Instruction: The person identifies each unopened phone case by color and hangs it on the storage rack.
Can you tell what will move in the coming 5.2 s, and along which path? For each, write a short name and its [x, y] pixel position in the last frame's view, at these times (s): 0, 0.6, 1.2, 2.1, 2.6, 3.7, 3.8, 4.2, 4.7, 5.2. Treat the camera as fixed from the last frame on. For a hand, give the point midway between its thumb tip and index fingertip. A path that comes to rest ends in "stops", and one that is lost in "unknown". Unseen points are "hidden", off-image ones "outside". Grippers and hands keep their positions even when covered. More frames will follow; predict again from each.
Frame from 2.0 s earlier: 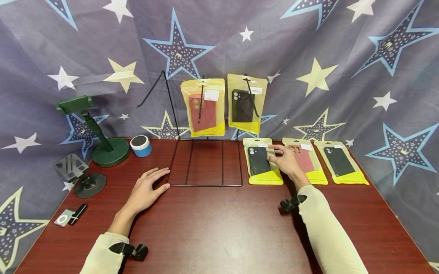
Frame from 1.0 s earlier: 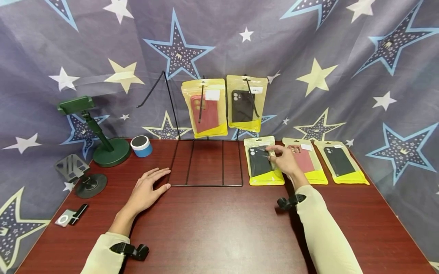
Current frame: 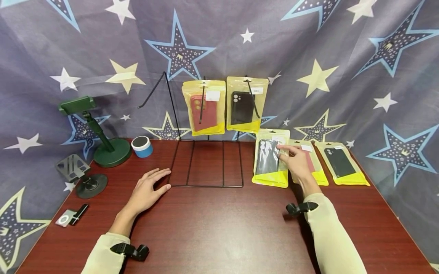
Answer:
black phone case in yellow pouch: [271, 158] [281, 155] [284, 145] [288, 145] [268, 153] [256, 143] [255, 140] [252, 130] [249, 119] [247, 113]
right hand: [272, 150] [282, 147] [287, 138] [293, 141] [273, 149] [260, 136] [259, 134] [255, 124] [251, 112] [250, 108]

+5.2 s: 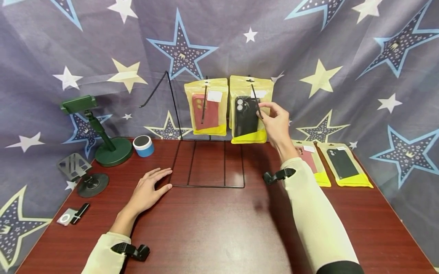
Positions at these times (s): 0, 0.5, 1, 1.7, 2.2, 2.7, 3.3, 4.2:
pink phone case in yellow pouch: [310, 162] [310, 162] [310, 162] [310, 162] [310, 162] [310, 162] [301, 162] [299, 164]
right hand: [252, 108] [257, 114] [276, 125] [310, 146] [308, 153] [303, 157] [301, 157] [298, 156]

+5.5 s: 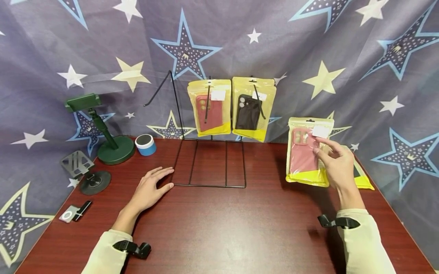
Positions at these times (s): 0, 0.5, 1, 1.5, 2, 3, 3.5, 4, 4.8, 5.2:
pink phone case in yellow pouch: [308, 152] [307, 151] [307, 149] [295, 151] [252, 155] [209, 157] [211, 149] [212, 132] [213, 117] [212, 114]
right hand: [310, 144] [309, 143] [313, 144] [300, 148] [255, 151] [214, 152] [214, 142] [213, 126] [217, 119] [227, 127]

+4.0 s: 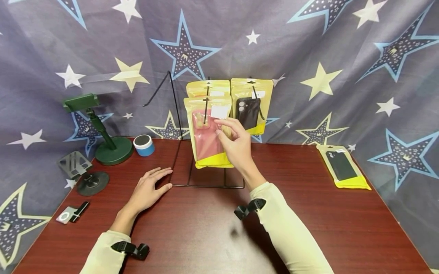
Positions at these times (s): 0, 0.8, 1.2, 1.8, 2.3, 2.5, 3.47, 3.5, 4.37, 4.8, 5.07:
pink phone case in yellow pouch: [211, 132] [211, 118] stops
black phone case in yellow pouch: [343, 167] [343, 167] [343, 167] [343, 167] [343, 167] [343, 167] [343, 167] [343, 167] [336, 168] [332, 169] [331, 169]
right hand: [212, 126] [216, 120] [225, 127] [266, 135] [309, 142] [319, 146] [339, 159] [339, 159] [331, 161] [326, 162] [324, 161]

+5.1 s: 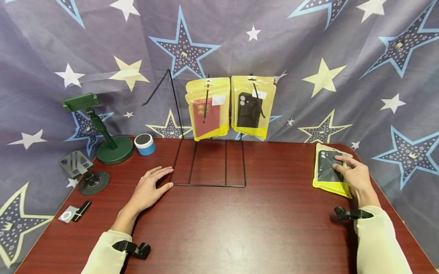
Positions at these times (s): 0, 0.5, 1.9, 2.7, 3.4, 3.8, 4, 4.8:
black phone case in yellow pouch: [333, 169] [332, 162] hidden [292, 169] [267, 151] [265, 139] [261, 134] hidden
right hand: [327, 159] [329, 154] [307, 145] [285, 158] [265, 147] [260, 137] [257, 131] unknown

